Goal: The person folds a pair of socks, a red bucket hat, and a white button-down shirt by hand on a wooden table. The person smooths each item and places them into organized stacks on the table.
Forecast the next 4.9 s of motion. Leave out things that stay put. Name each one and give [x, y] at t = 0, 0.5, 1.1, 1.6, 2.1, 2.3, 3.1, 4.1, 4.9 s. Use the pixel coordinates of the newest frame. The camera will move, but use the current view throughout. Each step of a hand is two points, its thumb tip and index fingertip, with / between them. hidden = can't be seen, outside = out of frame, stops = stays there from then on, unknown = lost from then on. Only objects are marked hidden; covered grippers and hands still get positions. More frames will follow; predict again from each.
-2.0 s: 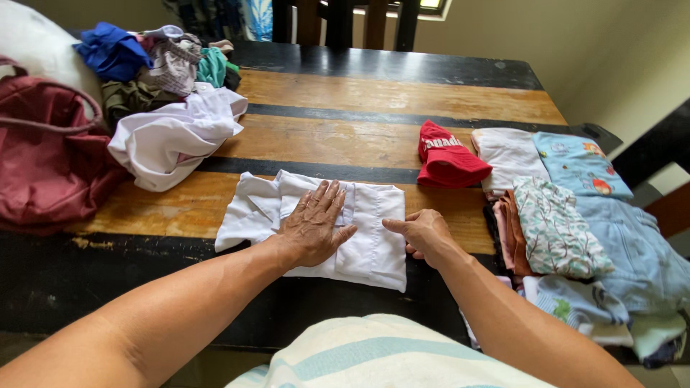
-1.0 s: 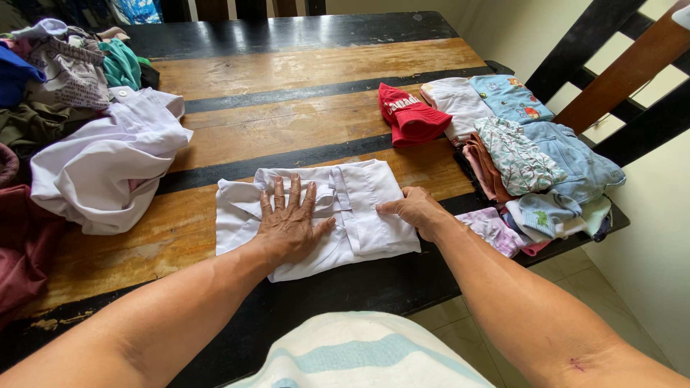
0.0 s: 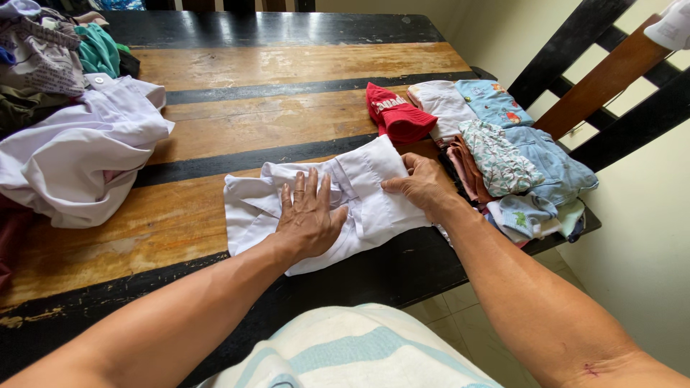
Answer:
white button-down shirt: [327, 209] [305, 213] [284, 211] [273, 218] [262, 219] [265, 218] [287, 227] [297, 242] [358, 219]
left hand: [345, 208]/[325, 176] [321, 161]/[333, 173] [258, 182]/[263, 193] [232, 208]/[206, 196] [279, 222]/[261, 177] [284, 225]/[259, 177] [291, 204]/[289, 172] [273, 221]/[259, 207] [327, 198]/[314, 197]
right hand: [383, 187]/[387, 172] [324, 196]/[319, 185] [322, 207]/[327, 198] [310, 210]/[318, 198] [270, 210]/[277, 180] [274, 213]/[278, 184] [286, 248]/[299, 204] [325, 233]/[341, 226] [388, 204]/[380, 202]

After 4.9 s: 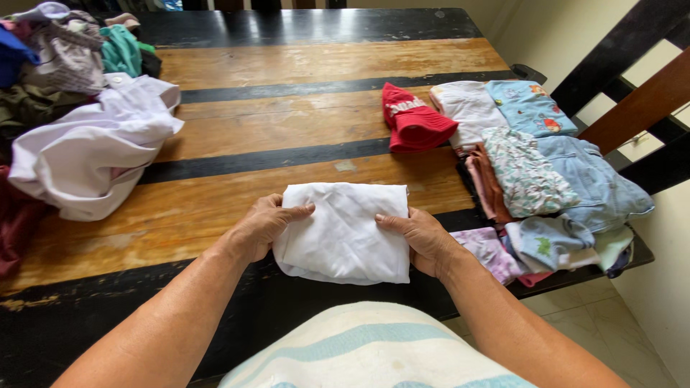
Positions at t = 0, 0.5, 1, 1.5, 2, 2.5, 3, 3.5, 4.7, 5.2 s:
white button-down shirt: [345, 233] [380, 211] [367, 215] [361, 219] [365, 224] [417, 184] [523, 111] [528, 67] [501, 86] [499, 90]
left hand: [312, 208]/[304, 205] [357, 171]/[354, 157] [325, 186]/[294, 171] [325, 219]/[299, 204] [324, 222]/[315, 201] [380, 161]/[386, 189] [501, 109]/[490, 89] [504, 68]/[490, 48] [516, 105]/[495, 75] [518, 117]/[489, 68]
right hand: [376, 219]/[371, 216] [424, 219]/[422, 220] [432, 215]/[440, 227] [367, 195]/[379, 198] [376, 206]/[365, 196] [447, 172]/[422, 156] [560, 95]/[526, 91] [567, 45]/[540, 47] [502, 89]/[504, 71] [503, 86]/[502, 68]

